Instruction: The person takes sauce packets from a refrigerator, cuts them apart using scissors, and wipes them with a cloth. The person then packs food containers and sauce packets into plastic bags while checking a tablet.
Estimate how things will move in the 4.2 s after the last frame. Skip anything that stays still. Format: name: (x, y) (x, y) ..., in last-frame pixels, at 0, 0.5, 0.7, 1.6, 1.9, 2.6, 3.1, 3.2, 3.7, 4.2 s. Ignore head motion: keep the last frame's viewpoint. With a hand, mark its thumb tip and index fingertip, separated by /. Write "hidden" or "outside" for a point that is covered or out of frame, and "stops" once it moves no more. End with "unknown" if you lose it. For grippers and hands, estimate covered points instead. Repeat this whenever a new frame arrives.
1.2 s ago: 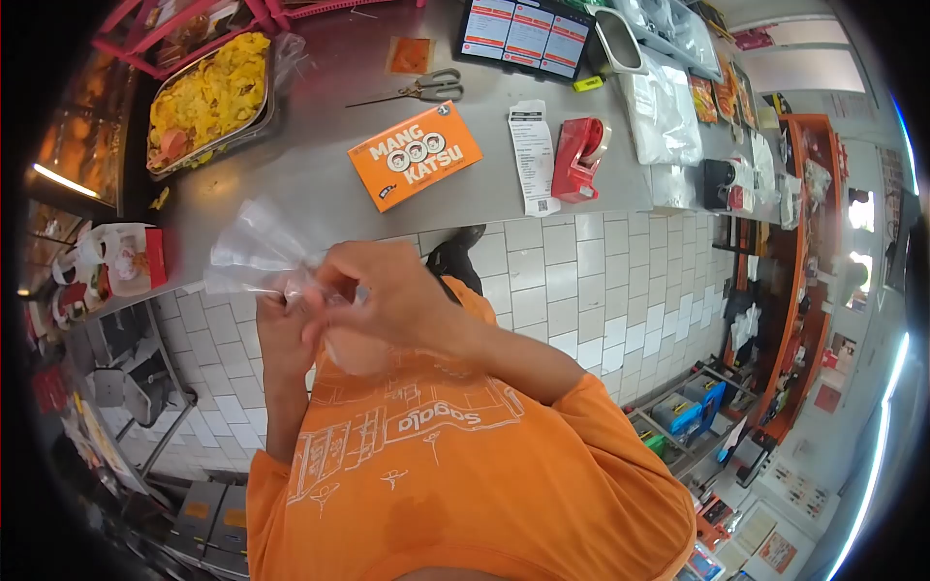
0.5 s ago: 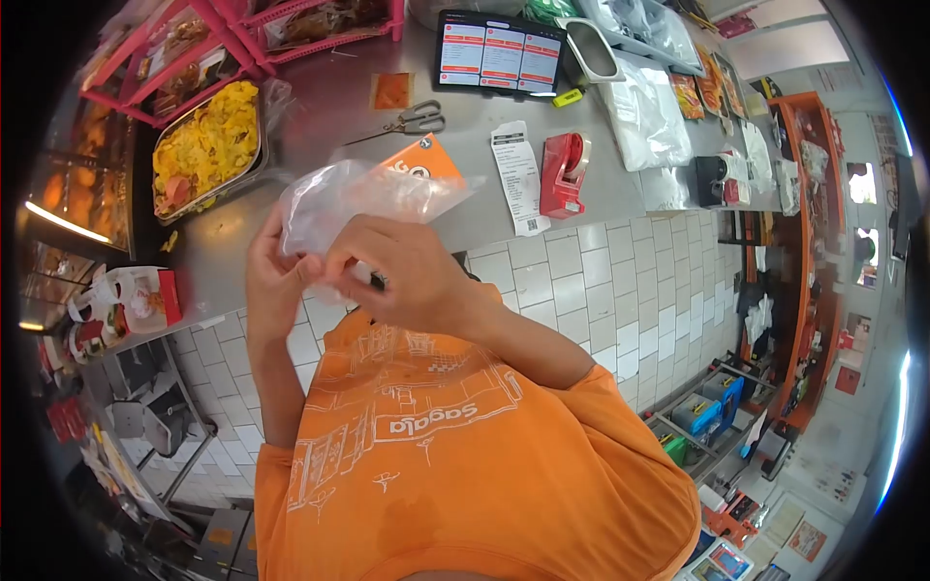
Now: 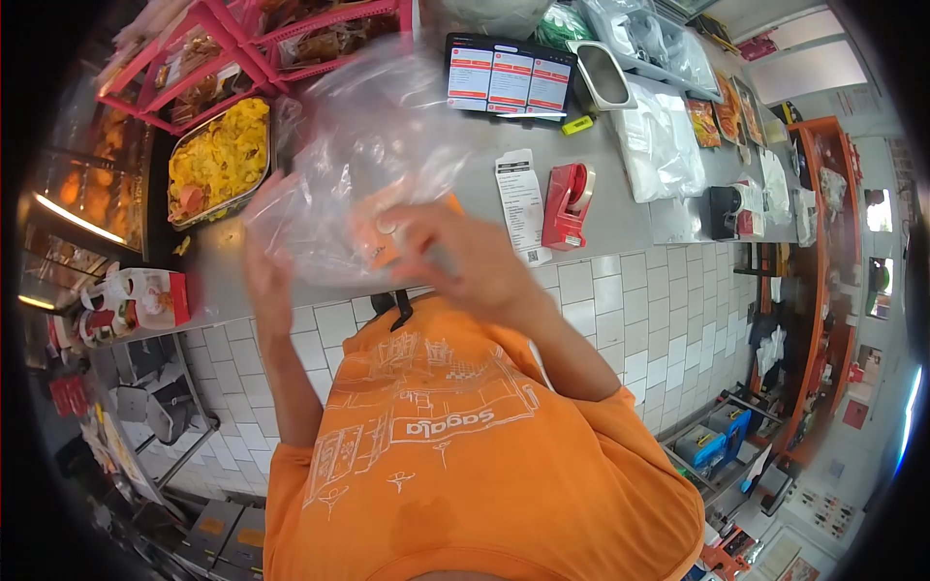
clear plastic bag: (363, 174) (399, 247) (378, 279) (419, 216) (402, 257) (243, 287) (337, 177) (385, 182) (419, 204) (378, 251)
orange and blue Mang Katsu food box: (407, 221) (407, 221) (407, 221) (407, 221) (407, 221) (397, 211) (349, 158) (379, 146) (418, 167) (374, 241)
left hand: (279, 234)/(276, 200) (348, 265)/(337, 214) (362, 260)/(355, 224) (278, 261)/(255, 230) (322, 256)/(318, 245) (249, 285)/(210, 249) (303, 309)/(307, 294) (343, 332)/(351, 321) (340, 323)/(327, 264) (272, 278)/(283, 200)
right hand: (414, 254)/(408, 209) (449, 230)/(444, 199) (409, 265)/(395, 246) (519, 170)/(528, 134) (448, 179)/(440, 124) (401, 243)/(354, 197) (349, 144)/(332, 159) (384, 125)/(362, 136) (407, 160)/(413, 167) (354, 267)/(341, 225)

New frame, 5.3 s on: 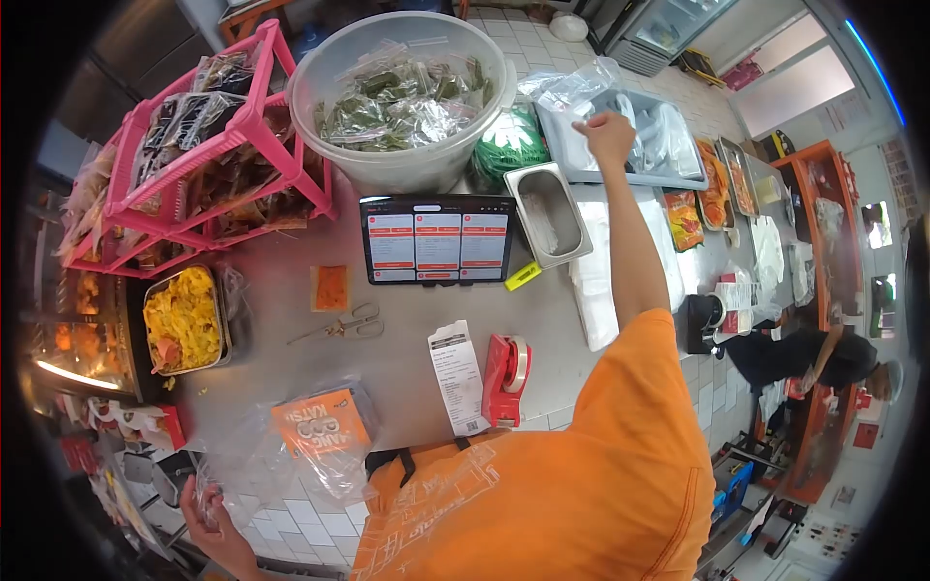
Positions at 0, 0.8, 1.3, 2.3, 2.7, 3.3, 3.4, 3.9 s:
clear plastic bag: (305, 443) (251, 468) (297, 445) (272, 458) (280, 407) (312, 424) (338, 424) (343, 387)
orange and blue Mang Katsu food box: (321, 424) (321, 424) (316, 424) (311, 442) (331, 401) (345, 419) (367, 417) (366, 381)
left hand: (211, 498)/(191, 478) (197, 490)/(184, 476) (293, 466)/(247, 420) (270, 424)/(295, 412) (289, 423)/(282, 399) (312, 425)/(306, 417) (328, 424)/(319, 413) (346, 408)/(333, 396)
right hand: (578, 117)/(591, 126) (281, 470)/(288, 451) (352, 437)/(323, 406) (340, 475)/(293, 499) (346, 453)/(351, 428) (525, 245)/(523, 239) (545, 214)/(547, 212) (542, 216)/(547, 215)

